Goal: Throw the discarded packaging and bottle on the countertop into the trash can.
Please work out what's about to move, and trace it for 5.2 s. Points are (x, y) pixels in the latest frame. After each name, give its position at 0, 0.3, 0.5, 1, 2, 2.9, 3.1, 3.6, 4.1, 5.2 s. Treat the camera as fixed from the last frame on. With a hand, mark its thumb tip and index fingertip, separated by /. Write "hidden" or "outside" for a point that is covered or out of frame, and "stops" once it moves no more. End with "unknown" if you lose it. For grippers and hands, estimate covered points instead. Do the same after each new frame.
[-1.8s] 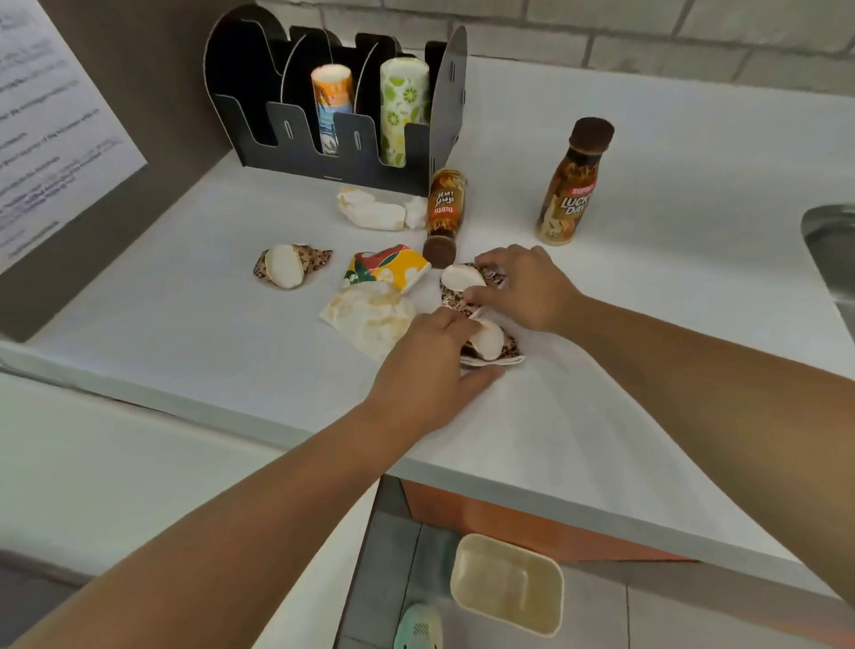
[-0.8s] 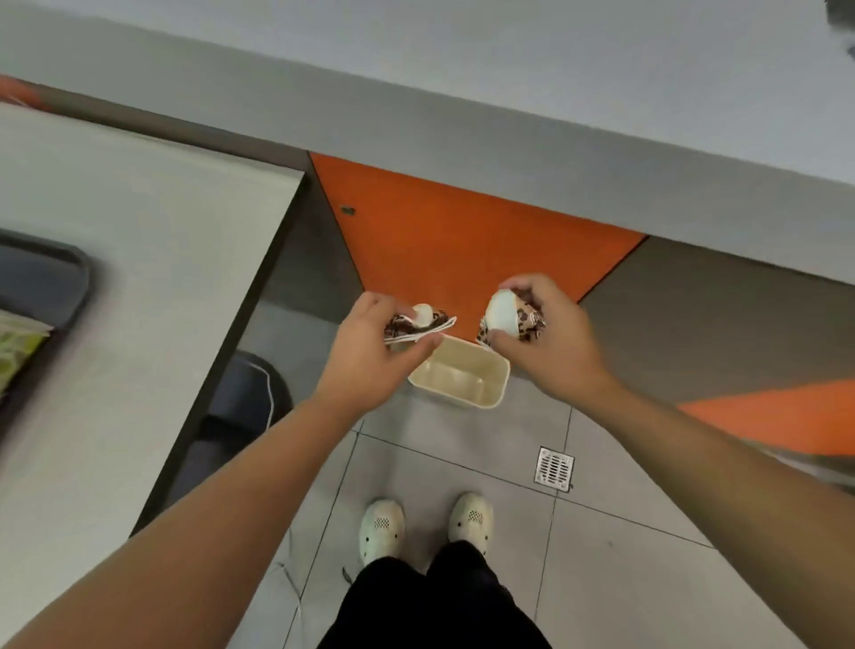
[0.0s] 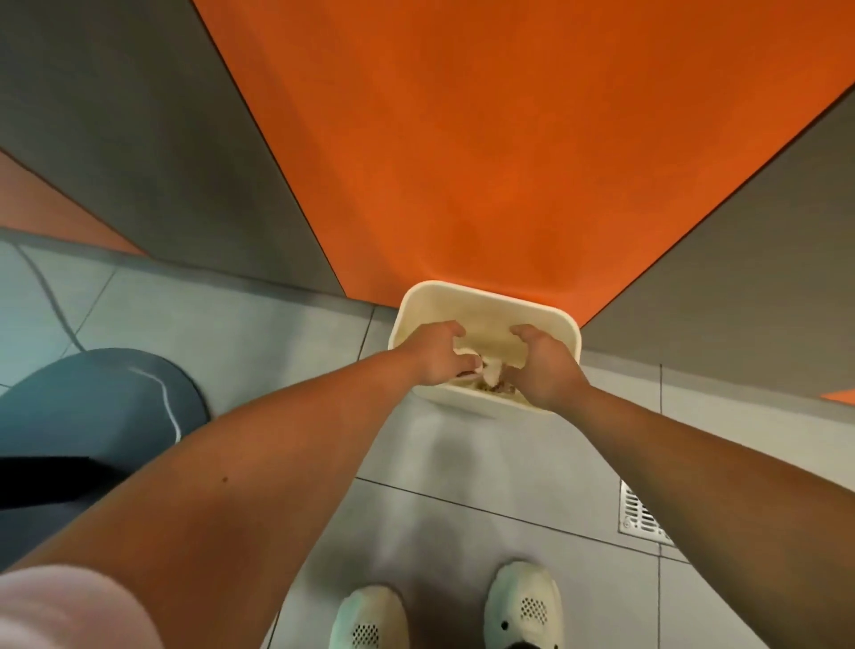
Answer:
crumpled white and yellow packaging: hidden hidden hidden hidden hidden hidden hidden hidden (467, 268) (452, 366)
crushed red, green and yellow packaging: hidden hidden hidden hidden hidden hidden hidden hidden (573, 266) (486, 387)
left hand: (482, 360)/(462, 329) (475, 291)/(461, 266) (485, 55)/(442, 41) unknown
right hand: (502, 371)/(512, 327) (525, 322)/(526, 273) (585, 161)/(568, 81) unknown

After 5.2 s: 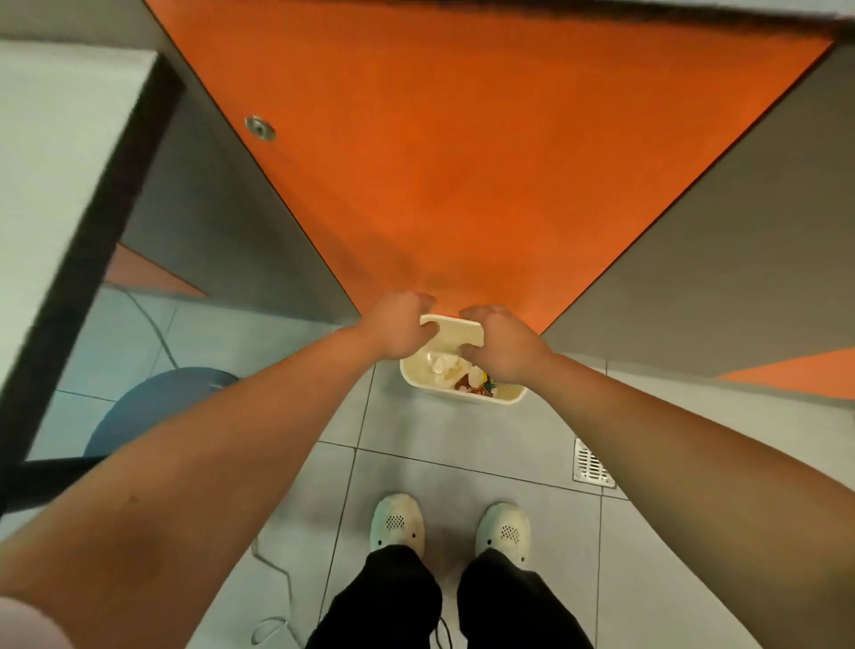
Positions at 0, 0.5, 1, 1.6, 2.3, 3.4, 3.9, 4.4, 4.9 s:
crushed brown patterned paper cup: outside outside outside outside outside (463, 342) (462, 359) hidden hidden
small white tissue ball: outside outside outside outside hidden (522, 365) hidden hidden hidden
left hand: (437, 325)/(431, 299) (368, 69)/(376, 53) unknown
right hand: (459, 348)/(462, 310) (413, 129)/outside unknown

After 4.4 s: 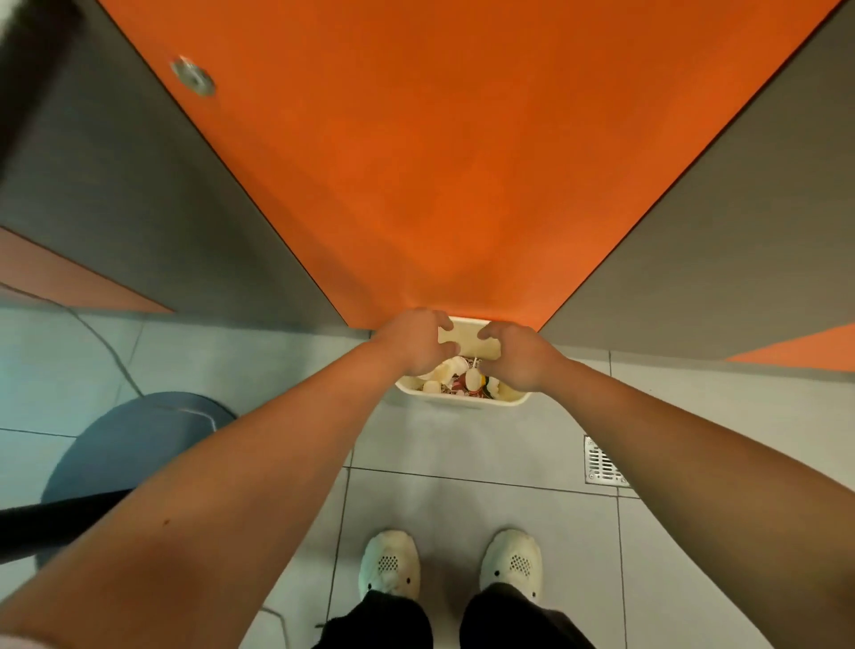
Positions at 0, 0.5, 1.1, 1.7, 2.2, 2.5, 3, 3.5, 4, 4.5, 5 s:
long crumpled white wrapper: outside outside outside outside outside outside hidden hidden (439, 312) (449, 356) hidden
brown coffee bottle: outside outside outside outside outside hidden hidden hidden (501, 336) (475, 377) (458, 379)
left hand: (459, 345)/(447, 322) (450, 35)/outside unknown
right hand: (480, 365)/(480, 332) (487, 113)/(487, 29) unknown

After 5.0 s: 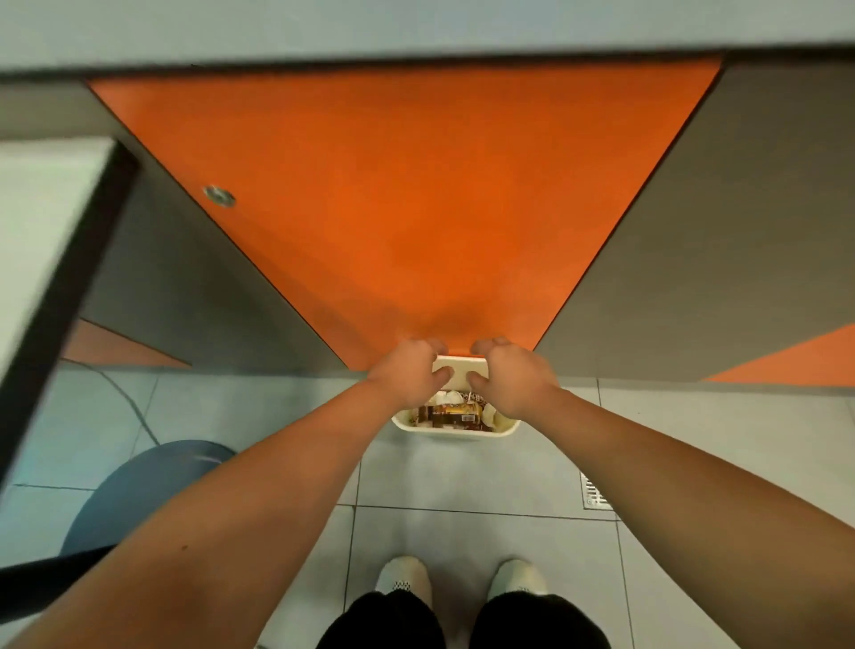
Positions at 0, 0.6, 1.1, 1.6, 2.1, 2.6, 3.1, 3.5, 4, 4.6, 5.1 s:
small white tissue ball: outside outside outside outside outside outside outside (410, 385) (437, 404) hidden hidden
brown coffee bottle: outside outside outside outside outside outside (656, 21) (487, 381) (467, 397) (465, 408) (465, 408)
left hand: (451, 368)/(443, 350) outside outside outside outside outside (430, 4)/outside (424, 394)/(413, 377) (441, 403)/(435, 394) (444, 393)/(439, 379) (412, 333)/(404, 307)
right hand: (467, 368)/(469, 344) outside unknown

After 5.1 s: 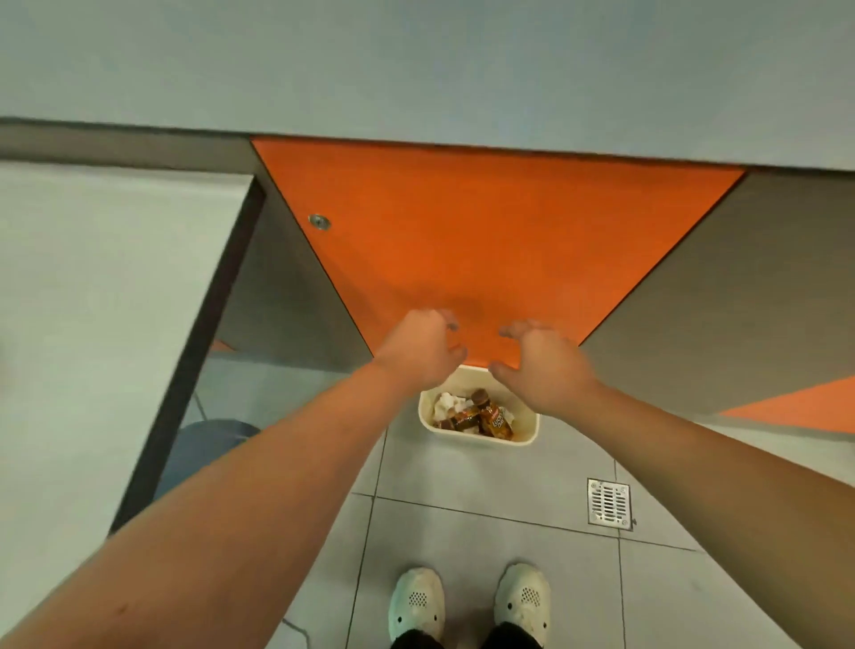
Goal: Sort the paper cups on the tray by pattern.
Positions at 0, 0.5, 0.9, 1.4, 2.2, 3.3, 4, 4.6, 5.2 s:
left hand: (462, 345)/(455, 321) (304, 154)/(290, 108) outside unknown
right hand: (491, 358)/(496, 324) (381, 171)/(401, 96) outside outside outside outside unknown

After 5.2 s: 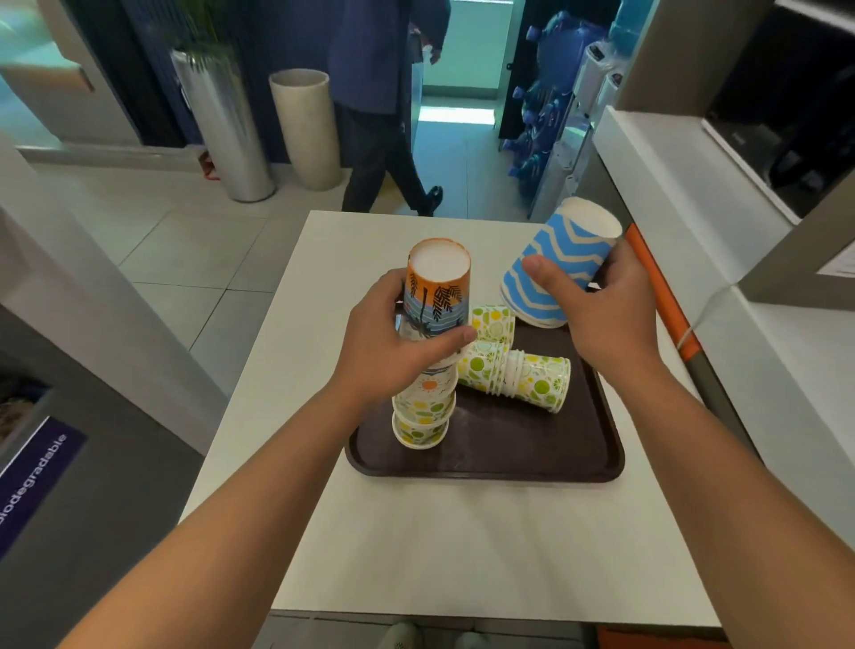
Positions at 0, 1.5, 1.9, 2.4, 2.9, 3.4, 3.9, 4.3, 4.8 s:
stack of mixed patterned paper cups: (425, 399) (425, 399) (425, 399) (425, 399) (425, 399) (422, 412) (420, 422) stops
blue wavy paper cup: (561, 262) (605, 431) (598, 433) (586, 439) stops
orange and blue palm paper cup: (436, 294) (561, 386) (588, 377) (585, 382) (576, 388) stops
orange and blue sun paper cup: (427, 376) (427, 376) (427, 376) (427, 376) (427, 376) (426, 341) (460, 287) (550, 276) (617, 322)
green citrus paper cup: (423, 405) (423, 405) (423, 405) (423, 405) (422, 406) (420, 407) (428, 370) (431, 314) (529, 268)
left hand: (471, 332)/(434, 278) (574, 413)/(545, 375) (595, 405)/(568, 364) (575, 405)/(551, 365) (524, 407)/(504, 378) (433, 425)/(398, 374) (450, 408)/(417, 353) (451, 370)/(415, 316) (550, 335)/(510, 265)
right hand: (531, 257)/(564, 234) (585, 446)/(608, 414) (581, 453)/(604, 416) (593, 429)/(620, 386) (514, 362)/(526, 317) (400, 352)/(421, 311) (435, 277)/(465, 254) (530, 255)/(562, 247) (597, 307)/(632, 289)

